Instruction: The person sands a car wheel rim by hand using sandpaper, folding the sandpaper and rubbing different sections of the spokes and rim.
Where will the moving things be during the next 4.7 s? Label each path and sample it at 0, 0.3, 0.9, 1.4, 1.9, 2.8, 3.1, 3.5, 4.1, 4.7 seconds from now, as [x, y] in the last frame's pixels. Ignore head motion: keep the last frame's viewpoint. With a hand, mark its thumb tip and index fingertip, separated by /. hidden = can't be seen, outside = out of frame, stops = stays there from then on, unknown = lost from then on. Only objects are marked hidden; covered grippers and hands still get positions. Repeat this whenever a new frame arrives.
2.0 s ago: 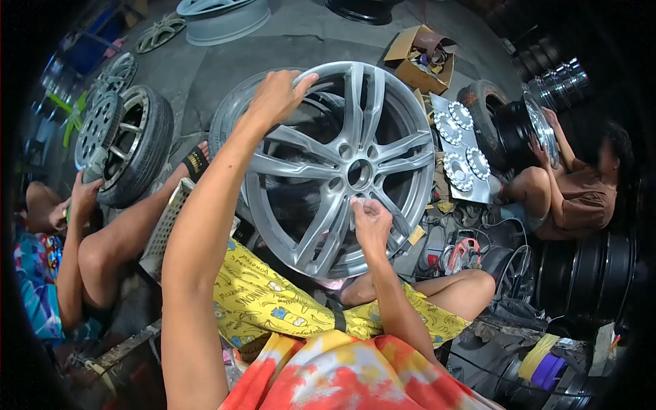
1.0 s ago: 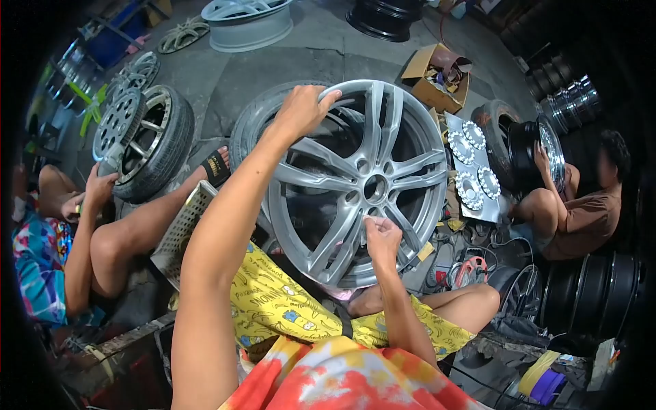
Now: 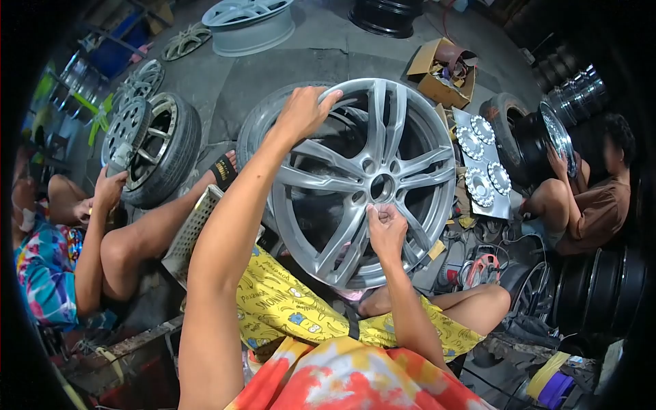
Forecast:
small folded piece of sandpaper: [377, 208] [372, 213] [408, 222] [399, 212] [400, 214] [409, 190] [407, 190] [411, 188] [407, 185] [398, 231]
left hand: [340, 91]/[329, 94] [340, 91]/[326, 94] [342, 89]/[329, 93] [341, 90]/[327, 95] [342, 89]/[327, 91] [339, 89]/[325, 92] [341, 90]/[327, 94] [342, 90]/[329, 94] [340, 90]/[327, 90] [321, 77]/[315, 94]
right hand: [371, 204]/[372, 211] [370, 207]/[372, 213] [402, 219]/[405, 220] [395, 210]/[398, 210] [400, 216]/[405, 214] [401, 184]/[403, 187] [402, 183]/[404, 189] [406, 183]/[410, 189] [403, 184]/[411, 186] [392, 228]/[398, 220]

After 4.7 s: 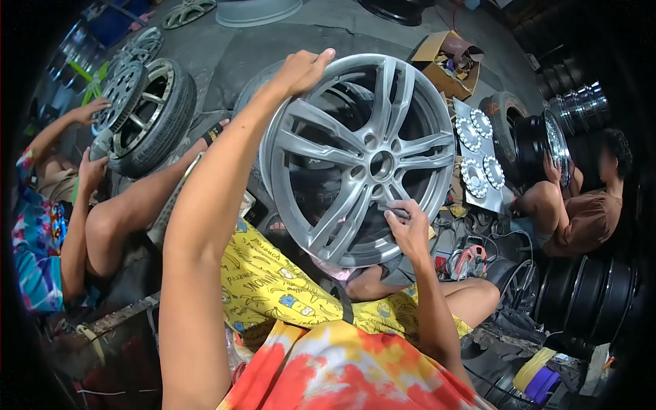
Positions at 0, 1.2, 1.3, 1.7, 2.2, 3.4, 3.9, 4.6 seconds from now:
silver five double-spoke wheel rim: [380, 165] [376, 169] [376, 169] [371, 181] [372, 161] [385, 156] [385, 157] [385, 162]
small folded piece of sandpaper: [395, 211] [352, 188] [352, 193] [329, 216] [359, 157] [368, 160] [355, 154] [406, 141]
left hand: [334, 47]/[323, 64] [281, 64]/[266, 78] [274, 65]/[258, 78] [312, 71]/[293, 73] [319, 57]/[304, 61] [357, 55]/[338, 69] [358, 53]/[343, 62] [357, 56]/[339, 66]
right hand: [389, 207]/[395, 200] [349, 202]/[346, 188] [343, 209]/[339, 195] [331, 230]/[326, 218] [372, 162]/[366, 150] [391, 179]/[377, 159] [377, 169]/[361, 152] [417, 154]/[409, 146]

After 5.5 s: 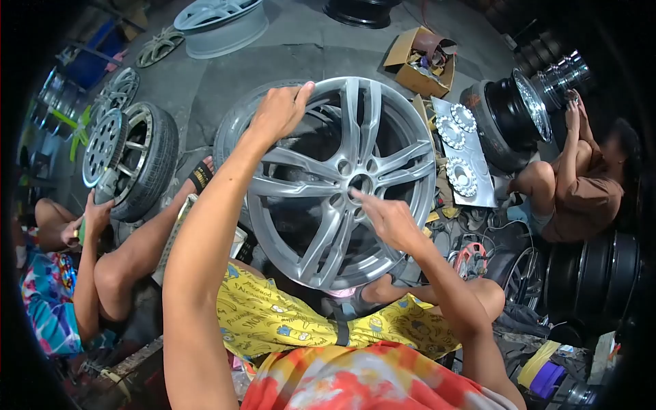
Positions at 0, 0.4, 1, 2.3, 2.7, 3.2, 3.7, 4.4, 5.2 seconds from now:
small folded piece of sandpaper: [353, 192] [335, 172] [367, 183] [381, 181] [428, 166] [424, 175] [433, 163] [434, 169] [412, 176]
right hand: [367, 204]/[356, 188] [339, 184]/[339, 169] [376, 191]/[372, 180] [388, 183]/[390, 183] [428, 168]/[426, 166] [423, 181]/[425, 171] [431, 167]/[430, 163] [431, 173]/[432, 165] [419, 183]/[416, 170]

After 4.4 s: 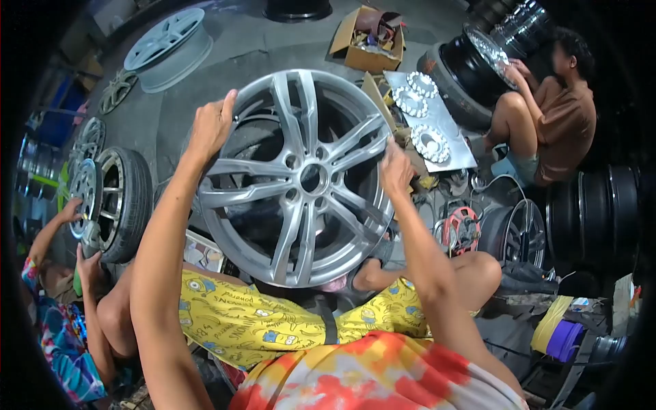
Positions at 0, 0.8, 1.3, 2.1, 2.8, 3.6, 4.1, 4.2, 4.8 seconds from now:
small folded piece of sandpaper: [391, 141] [367, 153] [369, 144] [376, 168] [370, 129] [384, 142] [381, 125] [381, 125] [386, 118]
left hand: [233, 88]/[226, 107] [232, 88]/[230, 104] [236, 88]/[230, 105] [365, 187]/[360, 165] [369, 128]/[365, 123] [388, 125]/[388, 112] [378, 121]/[370, 120] [381, 123]/[372, 122] [365, 106]/[357, 117]
right hand: [388, 145]/[389, 137] [376, 159]/[370, 147] [372, 152]/[369, 140] [384, 165]/[385, 156] [374, 137]/[379, 144] [387, 148]/[384, 160] [395, 127]/[393, 125] [398, 127]/[396, 122] [408, 114]/[393, 120]

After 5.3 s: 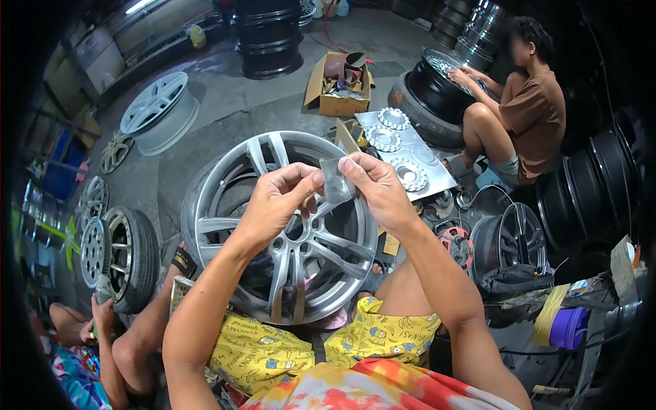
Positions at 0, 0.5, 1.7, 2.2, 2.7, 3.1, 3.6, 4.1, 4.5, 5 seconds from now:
small folded piece of sandpaper: [335, 179] [322, 178] [329, 185] [345, 190] [337, 191] [338, 193] [348, 184] [348, 181] [344, 190] [337, 201]
left hand: [319, 172]/[323, 184] [323, 179]/[324, 178] [312, 177]/[314, 179] [321, 177]/[322, 182] [329, 189]/[329, 183] [331, 193]/[330, 190] [245, 148]/[245, 144] [229, 162]/[219, 168] [229, 158]/[218, 170] [227, 156]/[220, 164]
right hand: [342, 158]/[332, 172] [328, 168]/[331, 171] [335, 179]/[330, 178] [357, 176]/[344, 181] [345, 193]/[345, 183] [344, 202]/[346, 185] [353, 195]/[355, 182] [352, 192]/[353, 178] [349, 199]/[350, 185] [343, 213]/[345, 198]

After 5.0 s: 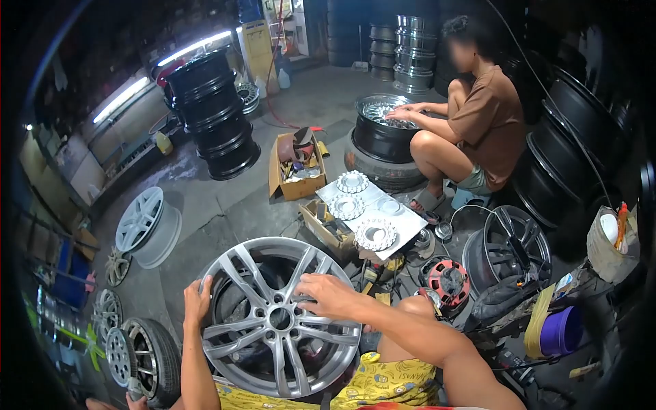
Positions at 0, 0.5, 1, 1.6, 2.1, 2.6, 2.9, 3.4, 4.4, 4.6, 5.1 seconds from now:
small folded piece of sandpaper: [295, 296] [295, 299] [299, 304] [296, 308] [295, 309] [297, 309] stops
right hand: [303, 304]/[301, 292] [304, 308]/[301, 295] [306, 311]/[303, 300] [306, 315]/[301, 304] [306, 317]/[301, 304] [307, 316]/[301, 304] [308, 316]/[301, 304] [307, 317]/[302, 305] stops

